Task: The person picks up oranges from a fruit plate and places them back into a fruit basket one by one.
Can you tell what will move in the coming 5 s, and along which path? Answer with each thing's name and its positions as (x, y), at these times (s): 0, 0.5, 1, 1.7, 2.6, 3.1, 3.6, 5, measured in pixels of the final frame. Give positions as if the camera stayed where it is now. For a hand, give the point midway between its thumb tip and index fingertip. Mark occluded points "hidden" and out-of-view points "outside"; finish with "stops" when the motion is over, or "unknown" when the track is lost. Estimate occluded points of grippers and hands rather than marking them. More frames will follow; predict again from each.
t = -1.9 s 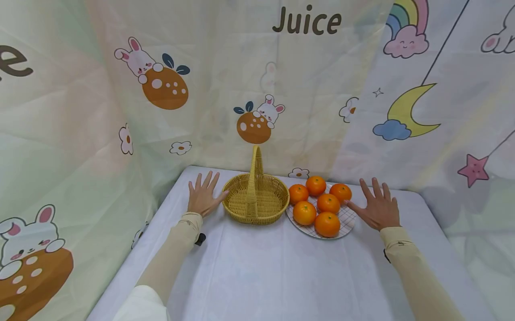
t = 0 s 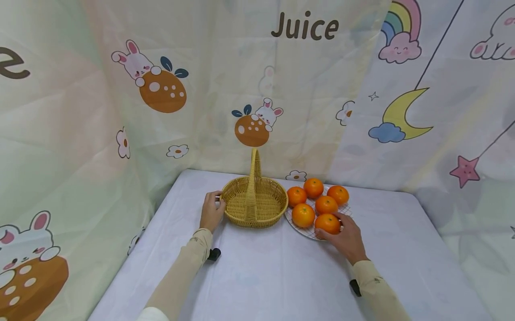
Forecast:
orange: (327, 226) (314, 211) (283, 201) (265, 206) (265, 211) stops
orange: (303, 215) (303, 215) (303, 215) (303, 215) (303, 215) (303, 215) (303, 216) (271, 188)
right hand: (329, 223) (314, 209) (282, 199) (263, 207) (277, 198) (303, 209) (303, 213) (270, 187)

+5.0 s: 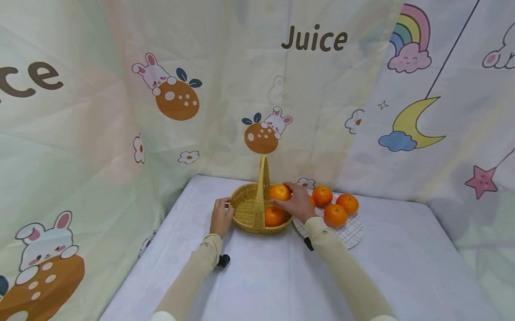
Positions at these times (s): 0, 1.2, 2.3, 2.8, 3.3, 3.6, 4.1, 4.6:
right hand: (279, 193) (273, 193) (273, 195) (288, 192) (322, 192) (335, 199) (334, 208) (335, 211)

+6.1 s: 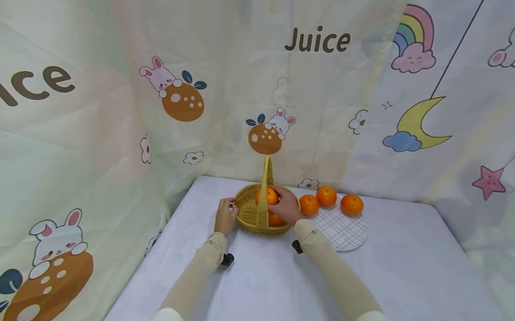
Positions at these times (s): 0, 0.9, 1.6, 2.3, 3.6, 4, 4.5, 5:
orange: (268, 198) (251, 206) (252, 213) stops
orange: (352, 205) (352, 205) (352, 205) (352, 205) (352, 205) (351, 204) (352, 194) (312, 181)
right hand: (267, 196) (249, 205) (251, 212) (279, 189) (357, 198) (357, 203) (356, 193) (314, 180)

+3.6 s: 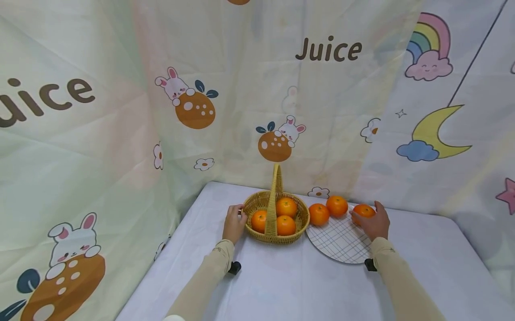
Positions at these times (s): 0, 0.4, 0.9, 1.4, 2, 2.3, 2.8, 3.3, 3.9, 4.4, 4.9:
orange: (363, 215) (363, 213) (364, 204) (322, 190) (277, 191) (269, 194) (265, 195) (264, 196) (262, 199) (263, 203) (262, 205)
right hand: (369, 208) (369, 213) (369, 202) (324, 188) (278, 191) (269, 192) (265, 194) (265, 195) (262, 198) (262, 201) (273, 196)

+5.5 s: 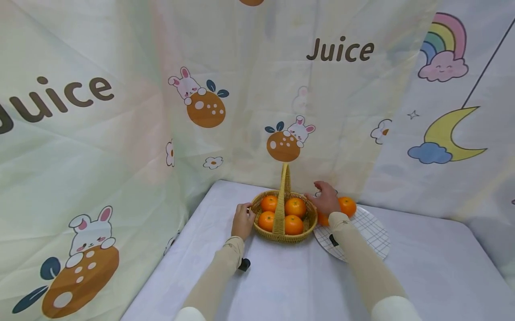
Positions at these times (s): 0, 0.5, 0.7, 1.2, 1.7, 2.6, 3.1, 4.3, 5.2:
orange: (347, 207) (347, 207) (347, 207) (345, 206) (347, 205) (315, 192) (287, 199) (283, 205) (282, 206)
right hand: (313, 190) (344, 194) (352, 199) (350, 204) (352, 203) (318, 191) (289, 198) (285, 205) (314, 201)

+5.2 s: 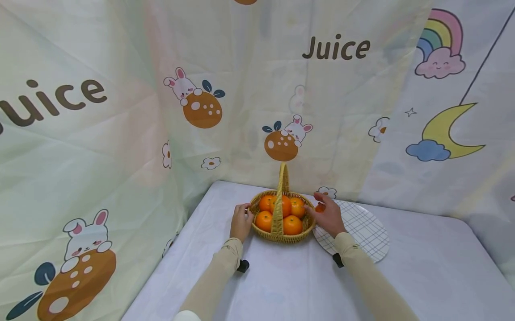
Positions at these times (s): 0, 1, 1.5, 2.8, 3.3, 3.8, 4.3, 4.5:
orange: (322, 212) (326, 214) (326, 213) (317, 204) (309, 206) (306, 209) stops
right hand: (312, 201) (329, 209) (327, 211) (320, 201) (310, 204) (307, 208) stops

